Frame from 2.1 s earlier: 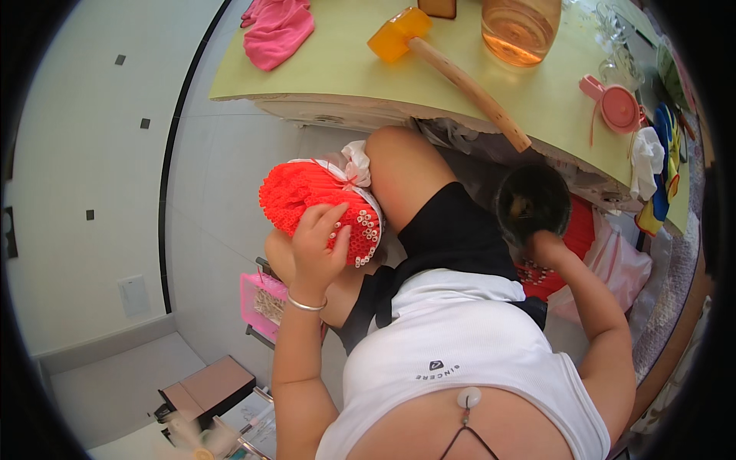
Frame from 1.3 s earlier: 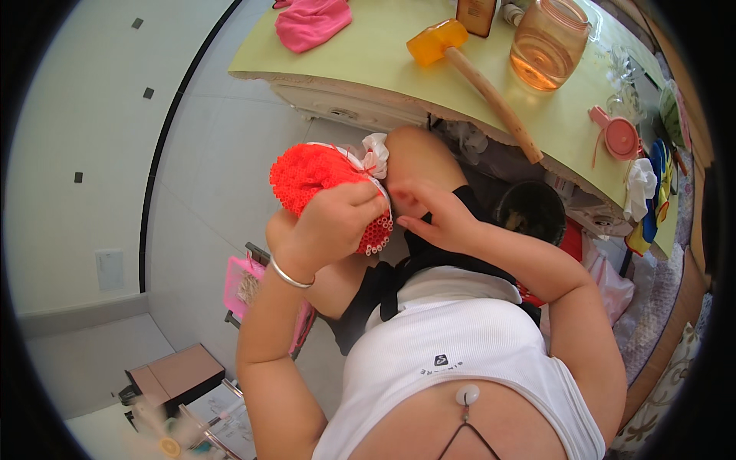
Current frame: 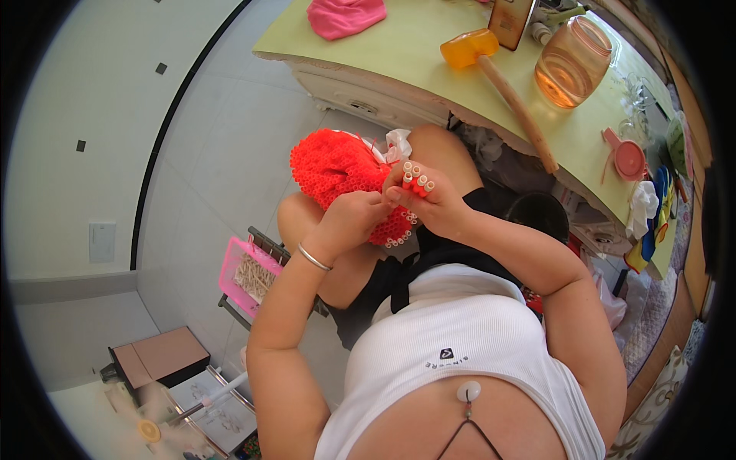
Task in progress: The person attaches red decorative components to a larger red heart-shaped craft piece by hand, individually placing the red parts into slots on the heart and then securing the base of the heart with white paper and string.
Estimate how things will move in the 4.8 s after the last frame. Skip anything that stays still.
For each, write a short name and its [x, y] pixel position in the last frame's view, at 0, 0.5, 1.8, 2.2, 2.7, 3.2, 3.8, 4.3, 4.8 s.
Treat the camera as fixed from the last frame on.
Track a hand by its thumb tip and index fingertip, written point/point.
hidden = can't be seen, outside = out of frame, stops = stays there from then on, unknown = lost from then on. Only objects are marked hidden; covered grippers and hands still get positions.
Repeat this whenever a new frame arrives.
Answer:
large bundle of red tubes in white bag: [343, 177] [343, 177] [362, 175] [374, 181] [373, 181] [373, 180] [367, 175] [353, 175] [342, 177]
handful of white-tipped red tubes: [416, 181] [410, 189] [683, 217] [637, 240] [544, 266] [527, 290] hidden hidden hidden
handful of white-tipped red tubes: hidden hidden hidden [409, 223] [409, 223] [409, 223] [409, 223] [402, 217] [399, 208]
left hand: [384, 216]/[392, 208] [375, 192]/[381, 181] [403, 226]/[405, 209] [392, 219]/[399, 206] [387, 218]/[394, 207] [387, 224]/[395, 209] [390, 217]/[391, 196] [405, 221]/[406, 210] [393, 210]/[392, 190]
right hand: [390, 195]/[393, 190] [379, 207]/[363, 183] unknown

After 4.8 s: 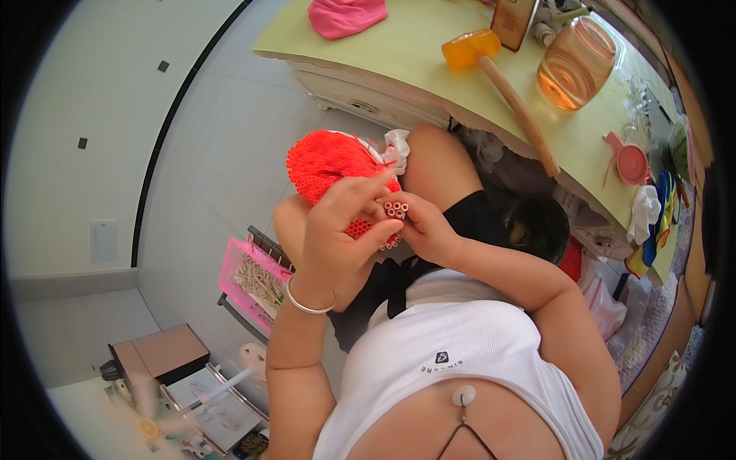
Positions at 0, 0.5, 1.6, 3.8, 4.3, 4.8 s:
large bundle of red tubes in white bag: [338, 174] [338, 174] [338, 174] [357, 183] [369, 186] [383, 181]
handful of white-tipped red tubes: [394, 212] [415, 204] [414, 232] hidden [619, 252] [622, 250]
single red tube: hidden hidden hidden [421, 212] [389, 209] [410, 214]
left hand: [388, 214]/[387, 194] [404, 245]/[404, 226] [402, 248]/[384, 224] [368, 235]/[370, 212] [373, 221]/[375, 197] [391, 217]/[380, 177]
right hand: [387, 223]/[380, 208] [403, 216]/[394, 212] [396, 253]/[383, 239] unknown

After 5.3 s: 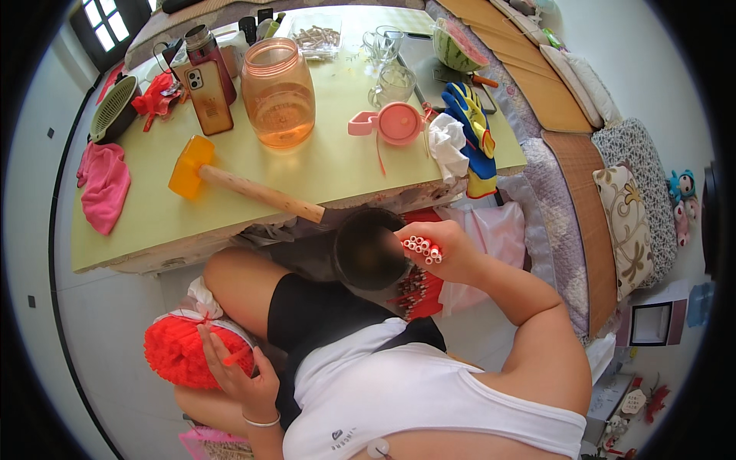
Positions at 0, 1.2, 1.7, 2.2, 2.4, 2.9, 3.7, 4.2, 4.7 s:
large bundle of red tubes in white bag: [197, 351] [204, 346] [203, 348] [203, 347] [195, 345] [174, 370] [181, 373] [191, 363] [180, 360]
handful of white-tipped red tubes: [422, 250] [400, 285] [411, 295] hidden hidden hidden hidden hidden hidden
single red tube: [236, 356] [232, 360] [232, 361] [229, 365] [242, 362] [259, 339] hidden hidden hidden
left hand: [248, 351]/[212, 334] [240, 354]/[208, 335] [235, 361]/[207, 342] [239, 362]/[205, 342] [244, 361]/[190, 351] [264, 363]/[229, 350] [157, 378]/[162, 366] [138, 346]/[159, 318] [135, 341]/[157, 313]
right hand: [406, 256]/[395, 240] [389, 285]/[389, 276] [419, 289]/[414, 283] [452, 267]/[454, 261] [435, 283]/[437, 279] [307, 302]/[287, 271] [229, 348]/[205, 308] [256, 350]/[212, 315] [243, 349]/[201, 304]

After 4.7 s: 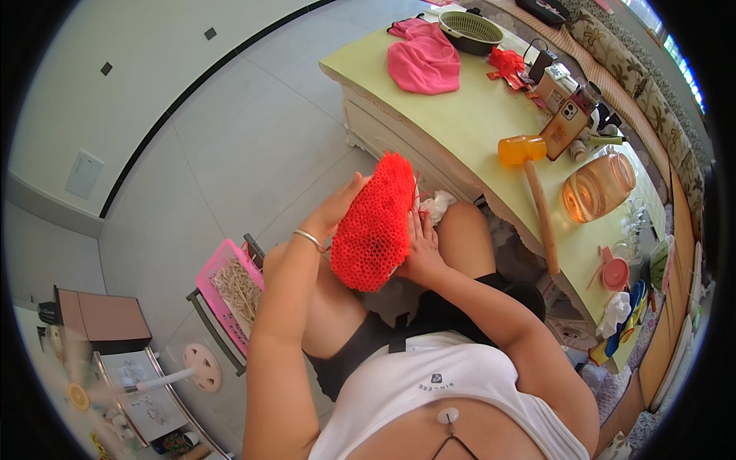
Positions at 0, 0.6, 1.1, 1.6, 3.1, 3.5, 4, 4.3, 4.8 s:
large bundle of red tubes in white bag: [374, 224] [386, 234] [377, 229] [374, 236] [355, 209] [357, 212] [351, 215] [367, 206] [388, 223]
thin red tie string: hidden hidden hidden [408, 184] hidden hidden hidden [405, 277] [404, 262]
left hand: [357, 169]/[383, 176] [339, 196]/[378, 185] [342, 204]/[343, 198] [424, 306]/[410, 277] [398, 250]/[401, 248] [404, 248]/[407, 251] [394, 260]/[389, 265] [399, 265]/[395, 261] [400, 262]/[399, 250]
right hand: [389, 269]/[411, 212] [401, 260]/[390, 211] [397, 213]/[391, 176] [394, 204]/[406, 203] [392, 273]/[400, 259] [387, 286]/[403, 257] [418, 235]/[406, 248] [411, 230]/[386, 231] [432, 220]/[443, 208]

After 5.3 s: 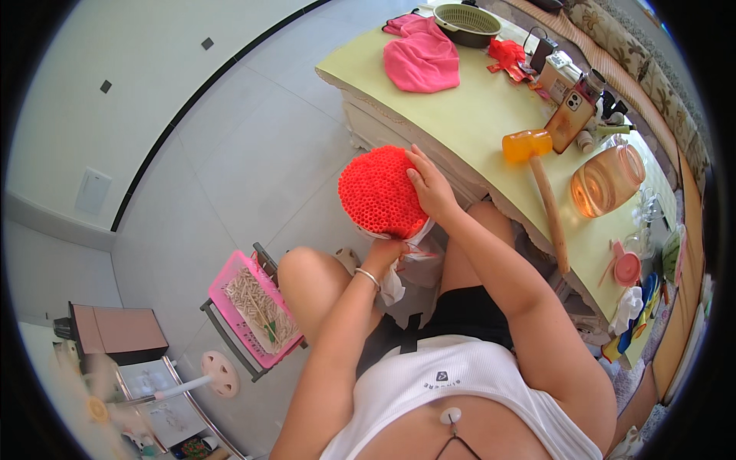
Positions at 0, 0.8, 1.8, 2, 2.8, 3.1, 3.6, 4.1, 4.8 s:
large bundle of red tubes in white bag: [384, 193] [389, 195] [392, 185] stops
left hand: [408, 246]/[405, 247] [411, 244]/[409, 248] [406, 224]/[409, 238] [402, 220]/[410, 235] [402, 215]/[413, 228] [402, 219]/[410, 235] [405, 215]/[416, 235] [404, 215]/[416, 228] [405, 218]/[415, 219]
right hand: [408, 172]/[409, 153] [388, 193]/[404, 147] [416, 248]/[411, 241] [413, 248]/[401, 240] [406, 241]/[411, 237] [410, 240]/[409, 237] [425, 232]/[427, 232] [431, 237]/[430, 238] [405, 251]/[408, 247]

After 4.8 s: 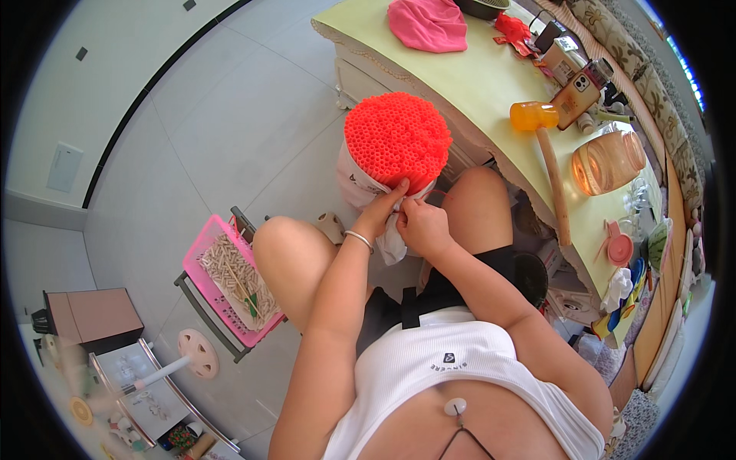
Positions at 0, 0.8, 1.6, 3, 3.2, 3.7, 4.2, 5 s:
thin red tie string: [400, 212] [404, 213] [401, 213] [398, 213] [397, 215] [404, 216] [394, 217] [583, 303]
left hand: [406, 178]/[412, 181] [402, 174]/[412, 187] [399, 173]/[410, 190] [401, 179]/[409, 182] [405, 177]/[415, 182] [398, 177]/[411, 197] [395, 181]/[404, 203] [425, 209]/[416, 207]
right hand: [402, 215]/[406, 211] [433, 205]/[438, 201] [408, 213]/[414, 216] [406, 219]/[407, 217] [402, 229]/[402, 229] [385, 276]/[379, 260] [409, 253]/[410, 252] [677, 253]/[668, 265]

